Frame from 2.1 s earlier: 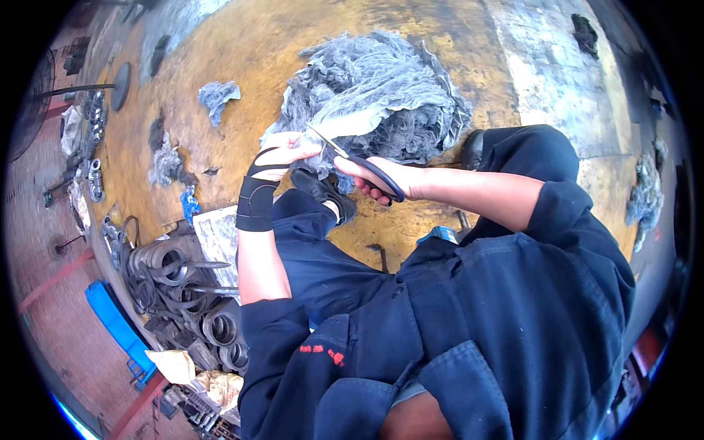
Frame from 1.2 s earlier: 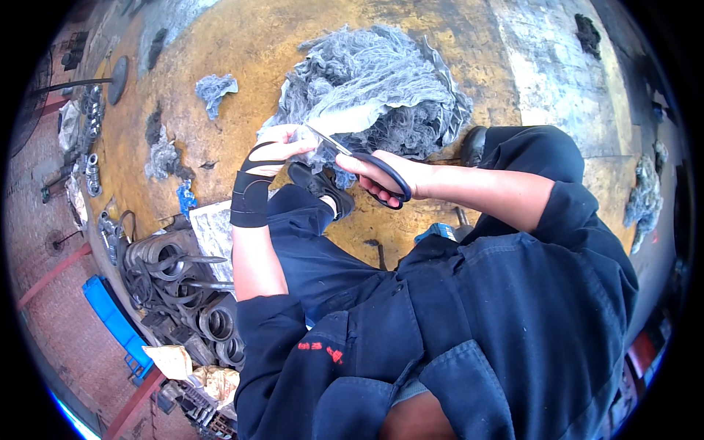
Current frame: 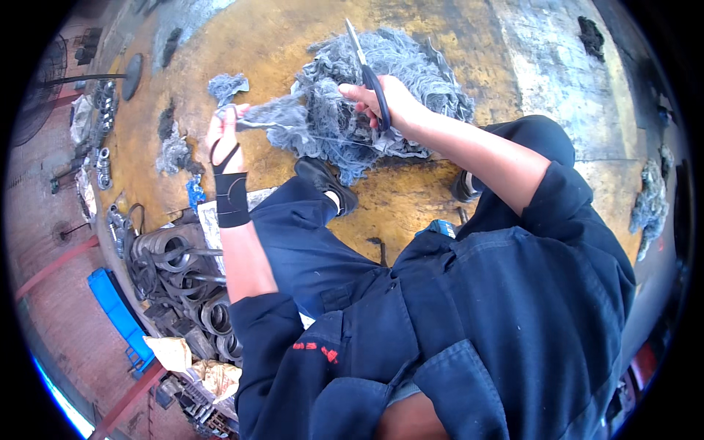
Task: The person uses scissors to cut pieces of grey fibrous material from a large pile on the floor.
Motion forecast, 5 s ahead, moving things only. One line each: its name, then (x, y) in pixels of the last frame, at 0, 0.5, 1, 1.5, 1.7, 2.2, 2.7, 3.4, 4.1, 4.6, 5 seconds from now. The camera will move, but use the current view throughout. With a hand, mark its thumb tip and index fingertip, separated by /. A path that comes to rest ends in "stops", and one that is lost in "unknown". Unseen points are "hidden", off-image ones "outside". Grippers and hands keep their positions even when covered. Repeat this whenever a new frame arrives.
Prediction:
black-handled scissors: (368, 75) (382, 66) (396, 68) (421, 63) (434, 43) (481, 43) (474, 38) (463, 56) (445, 103) (455, 17) outside
large heap of grey fibrous material: (380, 101) (374, 99) (374, 99) (374, 99) (374, 99) (374, 99) (391, 95) (384, 100) (371, 97) (368, 99) (342, 103)
grey fibrous strip: (275, 117) (163, 173) (206, 158) (168, 104) (226, 105) stops
left hand: (229, 109)/(240, 108) (35, 211)/(41, 203) (93, 138)/(96, 135) (106, 117)/(104, 117) (191, 148)/(188, 147) (384, 150)/(379, 152) (368, 107)/(370, 106) (179, 106)/(191, 93) (248, 99)/(252, 107) (243, 114)/(242, 121) (267, 79)/(249, 70)
right hand: (340, 86)/(362, 107) (360, 82)/(376, 94) (372, 83)/(388, 97) (397, 67)/(410, 86) (408, 43)/(418, 66) (458, 26)/(455, 45) (445, 25)/(459, 36) (463, 72)/(466, 70) (439, 114)/(448, 109) (458, 37)/(464, 33) (343, 17)/outside

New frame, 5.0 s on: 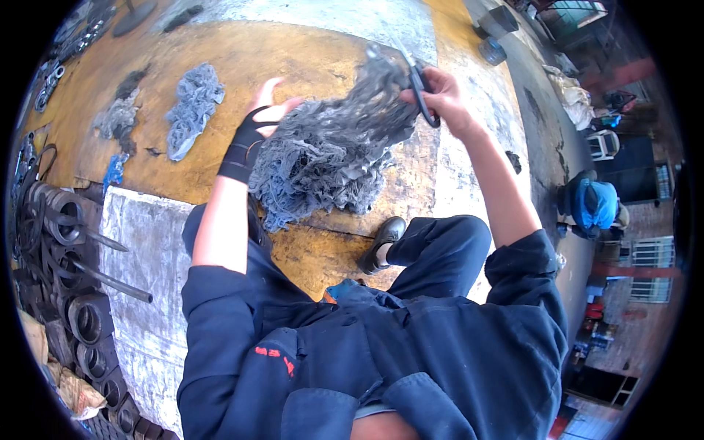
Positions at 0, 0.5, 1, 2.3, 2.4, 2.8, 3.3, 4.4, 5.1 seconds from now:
black-handled scissors: (419, 86) (354, 120) (368, 149) (415, 112) (419, 109) (380, 111) (357, 121) (397, 105) (350, 166)
large heap of grey fibrous material: (328, 152) (324, 171) (317, 165) (327, 158) (331, 157) (343, 158) (338, 158) (340, 156) (344, 151)
left hand: (301, 99)/(284, 83) (342, 127)/(340, 122) (326, 115)/(324, 114) (293, 115)/(288, 116) (290, 123)/(286, 124) (353, 144)/(360, 123) (342, 130)/(340, 125) (317, 111)/(318, 120) (306, 112)/(309, 117)
right hand: (403, 97)/(411, 88) (345, 137)/(357, 123) (357, 160)/(369, 156) (399, 115)/(407, 119) (403, 111)/(407, 112) (370, 120)/(374, 117) (356, 146)/(361, 128) (380, 107)/(386, 115) (345, 156)/(346, 195)

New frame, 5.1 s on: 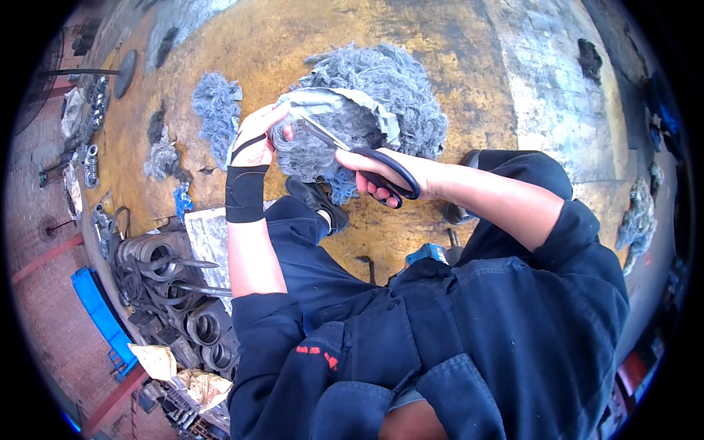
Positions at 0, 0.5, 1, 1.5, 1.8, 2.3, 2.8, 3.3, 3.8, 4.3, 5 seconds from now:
black-handled scissors: (357, 157) (352, 143) (350, 143) (354, 137) (357, 131) (343, 100) (485, 31) (583, 70) (602, 121) (613, 99) (618, 95)
large heap of grey fibrous material: (365, 113) (369, 112) (364, 113) (365, 113) (367, 113) (364, 124) (387, 137) (411, 138) (404, 136) (389, 116) (381, 105)
left hand: (284, 107)/(293, 108) (299, 107)/(311, 109) (302, 109)/(308, 110) (310, 106)/(320, 106) (321, 108)/(328, 114) (324, 109)/(333, 112) (214, 126)/(226, 130) (96, 181)/(107, 189) (77, 241)/(79, 232) (162, 149)/(156, 154) (345, 109)/(343, 102)
right hand: (340, 153)/(370, 190) (332, 140)/(356, 173) (331, 139)/(363, 170) (332, 133)/(363, 167) (336, 120)/(357, 157) (345, 129)/(358, 105) (468, 23)/(469, 23) (581, 58)/(580, 62) (602, 126)/(602, 124) (604, 81)/(601, 81) (605, 75)/(605, 76)

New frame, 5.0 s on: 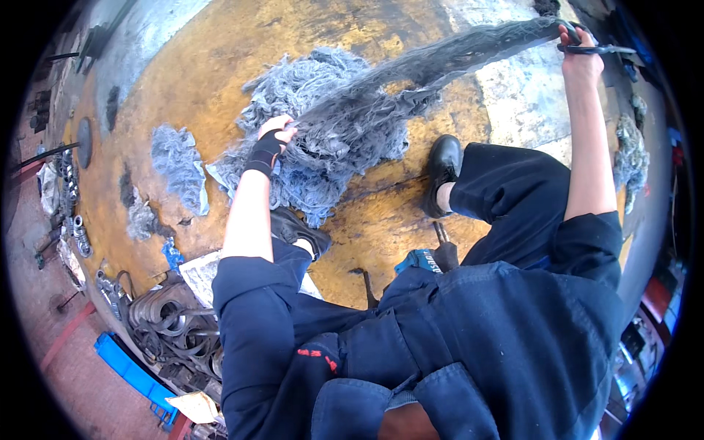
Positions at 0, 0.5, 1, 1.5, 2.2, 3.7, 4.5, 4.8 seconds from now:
black-handled scissors: (594, 48) (437, 38) (341, 224) (316, 209) (316, 212) (403, 43) (459, 42) (476, 44)
large heap of grey fibrous material: (324, 126) (330, 157) (333, 168) (307, 158) (302, 162) (311, 154) (358, 129) (353, 139)
grey fibrous strip: hidden hidden (275, 214) (266, 208) (266, 217) (140, 183) (181, 162) (181, 162)
left hand: (295, 131)/(291, 124) (247, 172)/(249, 175) (277, 200)/(280, 202) (272, 193)/(277, 194) (279, 199)/(285, 204) (87, 215)/(74, 209) (289, 106)/(284, 101) (229, 191)/(225, 183)
right hand: (576, 28)/(575, 29) (412, 21)/(426, 33) (317, 227)/(350, 245) (295, 214)/(332, 235) (295, 220)/(338, 230) outside/(384, 41) outside/(442, 34) outside/(461, 32)

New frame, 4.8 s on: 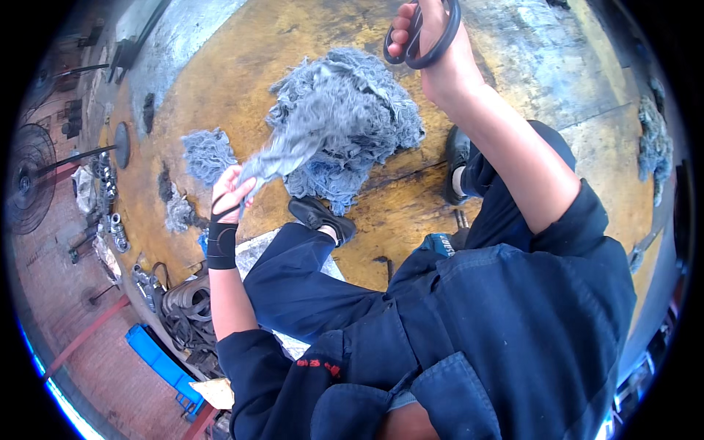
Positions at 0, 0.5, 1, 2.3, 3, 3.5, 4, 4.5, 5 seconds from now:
black-handled scissors: (425, 22) (409, 29) (359, 45) (269, 102) (264, 121) (305, 15) (308, 57) (311, 88) (309, 71)
large heap of grey fibrous material: (343, 123) (338, 112) (337, 126) (432, 324) (419, 329) (386, 348) (336, 425) (329, 225) (361, 207)
wide grey fibrous piece: hidden hidden hidden (211, 215) (254, 240) (246, 230) (104, 248) (298, 199) (256, 195)
left hand: (252, 180)/(249, 174) (307, 104)/(318, 82) (292, 118)/(294, 111) (121, 180)/(126, 195) (165, 233)/(174, 261) (181, 250)/(174, 258) (47, 260)/(56, 246) (271, 186)/(234, 151) (195, 192)/(198, 173)
right hand: outside/(410, 16) outside/(383, 39) (338, 66)/(352, 63) (258, 151)/(282, 108) (265, 163)/(276, 125) (292, 67)/(297, 43) unknown

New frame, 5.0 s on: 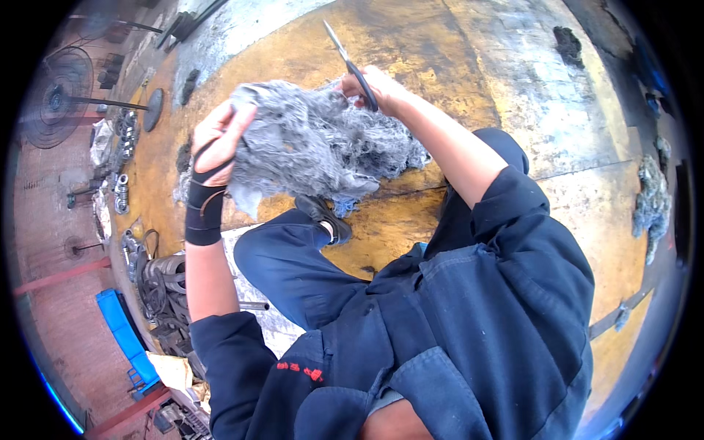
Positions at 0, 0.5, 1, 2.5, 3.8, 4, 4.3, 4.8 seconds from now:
black-handled scissors: (352, 68) (340, 99) (419, 96) (326, 102) (286, 161) (309, 136) (390, 106) (355, 102)
wide grey fibrous piece: (288, 141) (201, 144) (179, 181) (321, 148) (201, 154) (161, 157) (127, 205) (151, 149)
left hand: (251, 111)/(257, 102) (110, 120)/(118, 113) (69, 203)/(73, 212) (336, 158)/(326, 122) (136, 149)/(171, 120) (94, 160)/(116, 141) (84, 204)/(97, 192) (111, 144)/(127, 129)
right hand: (337, 84)/(338, 89) (328, 117)/(343, 120) (424, 104)/(427, 99) (309, 138)/(310, 125) (287, 185)/(288, 168) (304, 165)/(310, 151) (391, 113)/(398, 111) (340, 97)/(347, 131)

